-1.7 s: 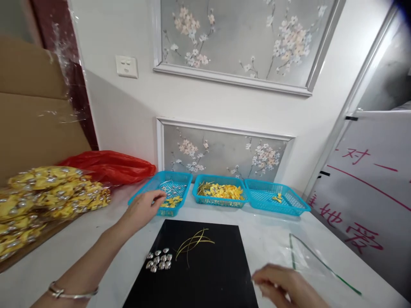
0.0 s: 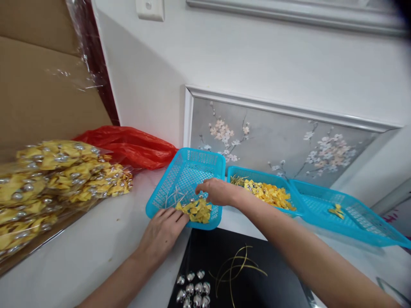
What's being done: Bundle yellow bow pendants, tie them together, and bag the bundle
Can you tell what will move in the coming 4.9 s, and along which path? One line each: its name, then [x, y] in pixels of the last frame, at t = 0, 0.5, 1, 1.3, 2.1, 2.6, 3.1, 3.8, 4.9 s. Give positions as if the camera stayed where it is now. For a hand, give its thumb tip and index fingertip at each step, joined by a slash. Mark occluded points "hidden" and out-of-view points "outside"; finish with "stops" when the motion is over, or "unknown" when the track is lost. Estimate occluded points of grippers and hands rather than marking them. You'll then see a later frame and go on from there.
bunch of yellow bows: [196, 210] [193, 214] [198, 194] [226, 191] [293, 300] outside outside outside outside
blue basket full of yellow bows: [265, 192] [265, 192] [265, 192] [265, 192] [265, 192] [265, 192] [265, 192] [265, 192] [271, 214]
left hand: [179, 220]/[189, 221] [174, 219]/[184, 212] [172, 219]/[184, 205] [173, 217]/[184, 203] [188, 209]/[190, 199] [207, 202]/[204, 188] outside outside outside
right hand: [207, 201]/[194, 193] [196, 210]/[184, 211] [204, 195]/[197, 195] [226, 197]/[223, 191] [307, 303]/[291, 297] outside outside outside [290, 240]/[275, 231]

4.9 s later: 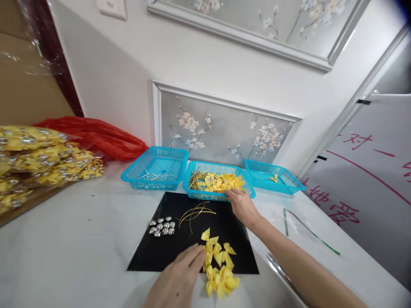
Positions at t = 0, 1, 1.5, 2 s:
bunch of gold strings: [195, 213] [195, 213] [189, 210] [184, 212]
left hand: [182, 278]/[209, 253] [192, 261]/[213, 255] [191, 276]/[213, 272] [193, 272]/[212, 265]
right hand: [229, 196]/[222, 193] [211, 217]/[199, 211] [201, 207]/[197, 208] [201, 207]/[194, 204]

